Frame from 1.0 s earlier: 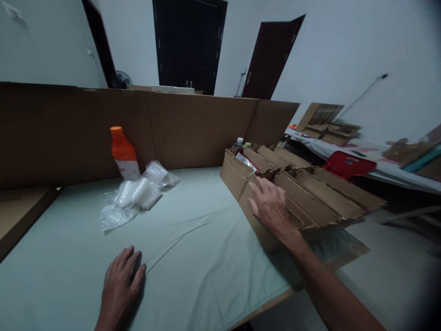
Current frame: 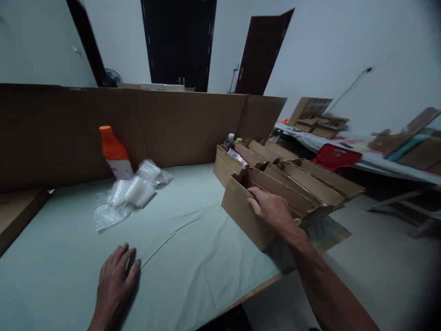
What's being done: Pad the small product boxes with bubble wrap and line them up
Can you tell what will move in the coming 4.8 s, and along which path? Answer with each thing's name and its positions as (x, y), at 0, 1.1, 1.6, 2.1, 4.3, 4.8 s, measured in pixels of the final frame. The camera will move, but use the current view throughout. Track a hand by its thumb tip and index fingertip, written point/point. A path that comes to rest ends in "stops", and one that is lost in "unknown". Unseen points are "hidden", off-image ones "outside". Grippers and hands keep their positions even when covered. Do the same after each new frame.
open cardboard box with red snack packets: (260, 207) (180, 231) (175, 227) (170, 228) hidden hidden
left hand: (135, 260)/(134, 249) (149, 263)/(145, 246) (147, 261)/(140, 248) (141, 263)/(135, 253) (133, 190)/(133, 185) (109, 187)/(109, 186)

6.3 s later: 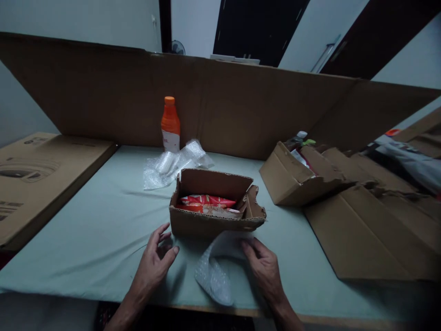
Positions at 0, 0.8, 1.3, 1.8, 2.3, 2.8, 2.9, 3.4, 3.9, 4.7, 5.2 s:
open cardboard box with red snack packets: (214, 206) (214, 183) stops
strip of bubble wrap: (217, 265) (214, 230) (206, 233) (222, 257) (198, 266) (193, 275) (192, 272) (191, 281) (192, 270) (205, 273) (205, 278)
left hand: (176, 243)/(168, 225) (191, 203)/(181, 190) (201, 233)/(199, 212) (191, 267)/(193, 272) (179, 285)/(181, 292) (175, 288)/(174, 262) (175, 285)/(171, 258) (176, 295)/(178, 273) (176, 285)/(181, 271) (185, 282)/(181, 292) (183, 282)/(184, 295)
right hand: (239, 240)/(233, 240) (233, 210)/(228, 203) (227, 237)/(218, 235) (248, 230)/(242, 228) (221, 215)/(214, 216) (203, 223)/(196, 213) (205, 226)/(197, 215) (192, 247)/(186, 238) (213, 279)/(194, 256) (213, 279)/(198, 270) (216, 244)/(210, 237)

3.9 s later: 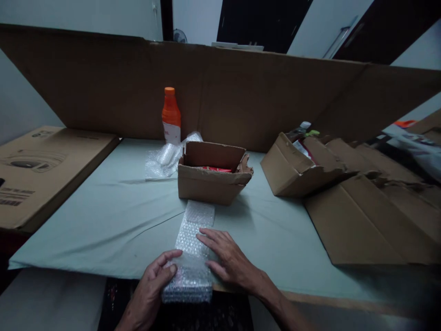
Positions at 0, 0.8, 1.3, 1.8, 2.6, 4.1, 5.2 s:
strip of bubble wrap: (192, 252) (205, 255) (204, 259) (202, 244) (200, 235) (205, 231) (204, 230)
left hand: (176, 263)/(182, 253) (185, 261)/(182, 271) (183, 261)/(184, 273) (186, 252)/(183, 265) (184, 282)/(192, 263) (191, 252)/(197, 249) (194, 255)/(199, 244)
right hand: (212, 261)/(195, 240) (212, 260)/(197, 252) (216, 230)/(211, 224) (214, 218)/(209, 210) (195, 265)/(191, 251) (204, 265)/(199, 257) (206, 252)/(204, 246)

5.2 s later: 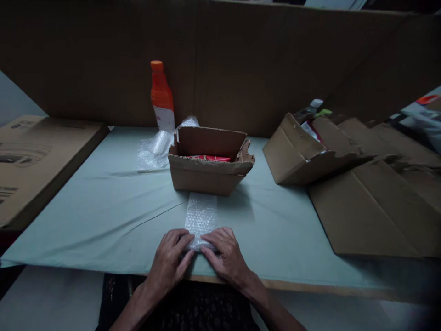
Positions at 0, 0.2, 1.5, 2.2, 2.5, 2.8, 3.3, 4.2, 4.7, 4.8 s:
strip of bubble wrap: (201, 223) (200, 222) (195, 223) (193, 227) stops
left hand: (190, 249)/(195, 237) (191, 245)/(196, 237) (186, 239)/(186, 228) (184, 240)/(184, 225) (185, 241)/(189, 231) (186, 242)/(191, 232) (186, 243)/(191, 234) stops
right hand: (202, 245)/(200, 240) (205, 245)/(201, 235) (201, 239)/(195, 232) (196, 243)/(193, 238) (197, 244)/(193, 237) (199, 243)/(194, 235) (196, 244)/(192, 238) stops

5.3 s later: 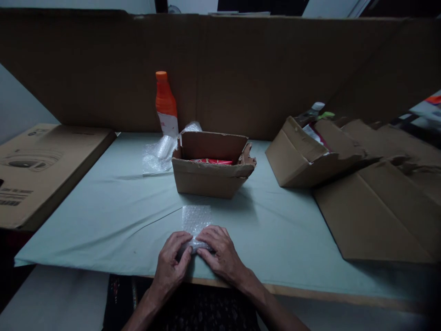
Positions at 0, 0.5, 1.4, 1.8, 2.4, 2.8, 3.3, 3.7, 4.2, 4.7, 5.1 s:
strip of bubble wrap: (196, 230) (196, 231) (194, 232) (192, 237) (189, 241) stops
left hand: (188, 246)/(193, 239) (189, 246)/(193, 240) (187, 245)/(189, 234) (185, 242)/(188, 238) (186, 247)/(190, 246) (183, 246)/(187, 244) (183, 245)/(185, 241) stops
right hand: (198, 248)/(195, 243) (199, 248)/(195, 242) (198, 245)/(195, 238) (201, 256)/(198, 251) (198, 255)/(197, 251) (196, 253)/(192, 241) (191, 253)/(190, 249) (195, 261)/(190, 245) (195, 256)/(189, 252) (195, 252)/(190, 247) (196, 252)/(190, 246)

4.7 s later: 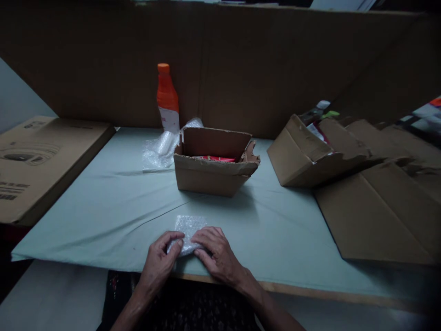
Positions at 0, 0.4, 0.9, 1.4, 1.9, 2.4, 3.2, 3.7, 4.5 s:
strip of bubble wrap: (188, 236) (188, 236) (188, 236) (188, 237) (189, 236) (189, 236) (191, 239) (190, 248) (184, 243)
left hand: (182, 239)/(185, 238) (181, 240)/(184, 238) (181, 240)/(184, 238) (181, 241)/(185, 239) (182, 240)/(186, 238) (182, 240)/(186, 238) (183, 242)/(187, 237) (183, 249)/(188, 243) (173, 236)/(174, 229)
right hand: (196, 249)/(190, 245) (196, 250)/(190, 244) (196, 251)/(191, 245) (196, 252)/(191, 245) (196, 250)/(191, 245) (197, 250)/(191, 245) (200, 253)/(196, 246) (200, 264)/(196, 257) (192, 260)/(190, 252)

